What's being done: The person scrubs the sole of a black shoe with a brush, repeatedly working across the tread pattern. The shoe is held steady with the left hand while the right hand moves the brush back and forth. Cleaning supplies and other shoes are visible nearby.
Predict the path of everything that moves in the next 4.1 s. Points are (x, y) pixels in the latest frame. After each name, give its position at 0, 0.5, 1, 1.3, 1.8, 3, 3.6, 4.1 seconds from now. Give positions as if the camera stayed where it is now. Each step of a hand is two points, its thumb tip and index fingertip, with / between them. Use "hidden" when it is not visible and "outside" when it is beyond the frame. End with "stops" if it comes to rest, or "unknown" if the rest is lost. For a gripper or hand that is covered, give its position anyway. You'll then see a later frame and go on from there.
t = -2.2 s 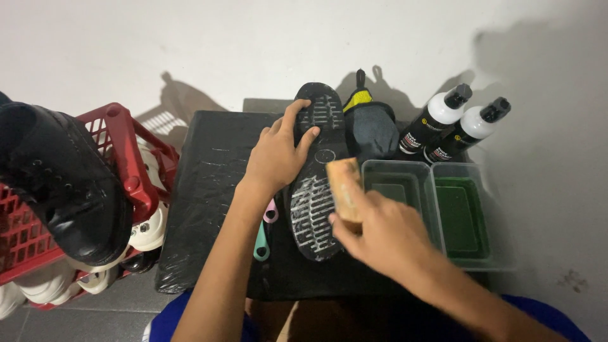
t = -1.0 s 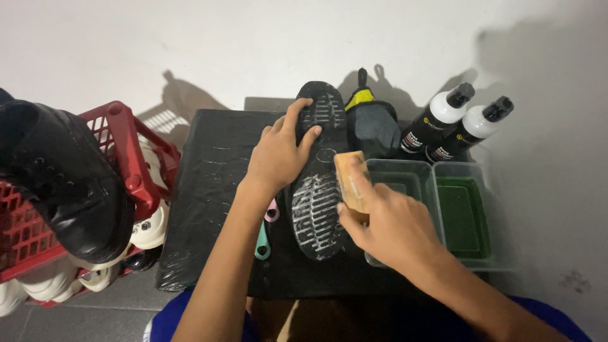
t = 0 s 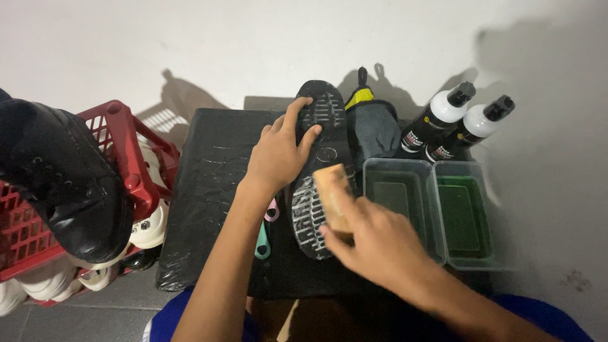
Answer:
wooden scrub brush: (335, 199) (321, 212) (320, 210) (322, 206) (317, 216) (336, 198) (316, 220) (309, 233)
right hand: (324, 233)/(330, 180) (315, 248)/(313, 192) (315, 245)/(310, 189) (313, 239)/(313, 184) (309, 253)/(307, 195) (323, 230)/(330, 179) (308, 256)/(307, 199) (303, 269)/(299, 215)

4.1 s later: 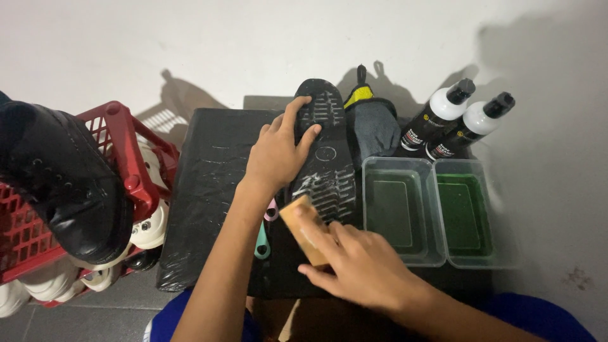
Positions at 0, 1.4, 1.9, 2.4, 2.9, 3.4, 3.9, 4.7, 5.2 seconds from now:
black shoe with soapy sole: (321, 168) (321, 169) (321, 169) (319, 170) (319, 171) (320, 174) (321, 180) stops
wooden scrub brush: (309, 232) (308, 234) (316, 212) (342, 176) (347, 170) (332, 181) (331, 186) (331, 196) (345, 182)
left hand: (316, 126)/(308, 100) (315, 129)/(307, 101) (315, 128)/(307, 101) (318, 129)/(305, 101) (315, 121)/(285, 102) (320, 123)/(297, 93) (320, 136)/(301, 99) (322, 137)/(301, 104) (320, 136)/(301, 105)
right hand: (303, 267)/(298, 214) (305, 268)/(296, 217) (311, 247)/(307, 193) (336, 203)/(346, 192) (340, 194)/(357, 187) (329, 209)/(337, 192) (333, 214)/(330, 187) (329, 230)/(330, 203) (337, 213)/(349, 192)

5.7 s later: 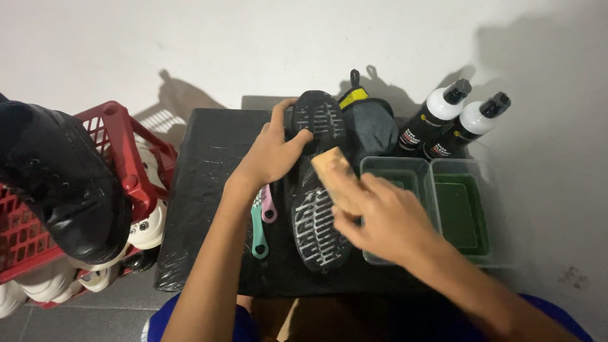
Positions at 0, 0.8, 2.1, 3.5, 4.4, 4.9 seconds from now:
wooden scrub brush: (339, 181) (338, 186) (342, 185) (337, 192) (342, 192) (358, 182)
right hand: (335, 212)/(345, 191) (340, 216)/(330, 169) (333, 215)/(345, 196) (326, 221)/(343, 206) (339, 221)/(334, 173) (348, 209)/(352, 162)

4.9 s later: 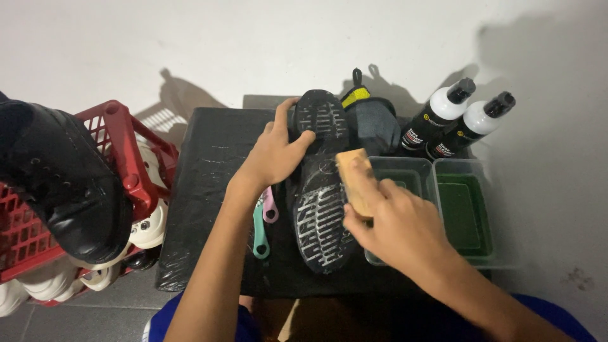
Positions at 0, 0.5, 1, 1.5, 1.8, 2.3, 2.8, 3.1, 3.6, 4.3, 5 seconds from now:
wooden scrub brush: (360, 182) (360, 183) (350, 189) (344, 194) (354, 183) (343, 188) (342, 181) (336, 181) (339, 177) (329, 194) (337, 197)
right hand: (350, 209)/(354, 162) (350, 210)/(356, 164) (343, 219)/(341, 171) (336, 222)/(340, 186) (342, 211)/(347, 180) (335, 218)/(339, 183) (338, 207)/(337, 176) (326, 209)/(334, 190) (332, 203)/(339, 180) (321, 221)/(327, 197) (334, 229)/(326, 178)

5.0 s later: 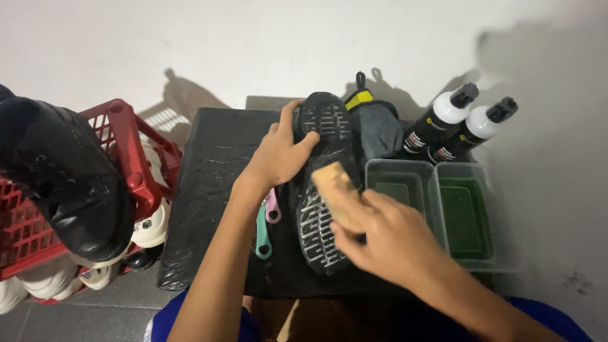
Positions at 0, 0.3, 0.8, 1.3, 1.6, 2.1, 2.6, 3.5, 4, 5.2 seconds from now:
wooden scrub brush: (340, 198) (348, 194) (340, 204) (339, 210) (362, 194) (353, 209) (362, 202) (369, 188) (360, 181) (349, 182)
left hand: (314, 132)/(306, 104) (315, 133)/(306, 103) (314, 133)/(305, 103) (315, 132)/(307, 103) (315, 134)/(307, 104) (316, 134)/(307, 102) (315, 133)/(307, 104) (316, 133)/(308, 101) (314, 135)/(306, 102) (327, 138)/(305, 112)
right hand: (336, 229)/(329, 179) (346, 224)/(342, 176) (337, 236)/(332, 188) (338, 242)/(332, 192) (353, 220)/(356, 176) (344, 239)/(344, 183) (353, 227)/(352, 189) (360, 214)/(363, 168) (350, 208)/(351, 164) (340, 208)/(345, 173)

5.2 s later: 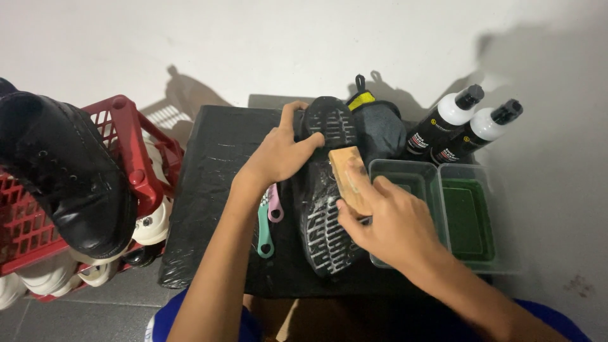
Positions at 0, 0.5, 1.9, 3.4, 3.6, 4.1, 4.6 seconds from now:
wooden scrub brush: (352, 181) (338, 187) (341, 196) (368, 198) (357, 208) (352, 206) (358, 192)
left hand: (331, 138)/(308, 111) (330, 139)/(310, 113) (319, 140)/(308, 111) stops
right hand: (343, 207)/(348, 172) (326, 217)/(331, 181) (339, 229)/(335, 178) (354, 225)/(363, 169) (343, 238)/(354, 182) (343, 239)/(348, 183) (346, 220)/(350, 165)

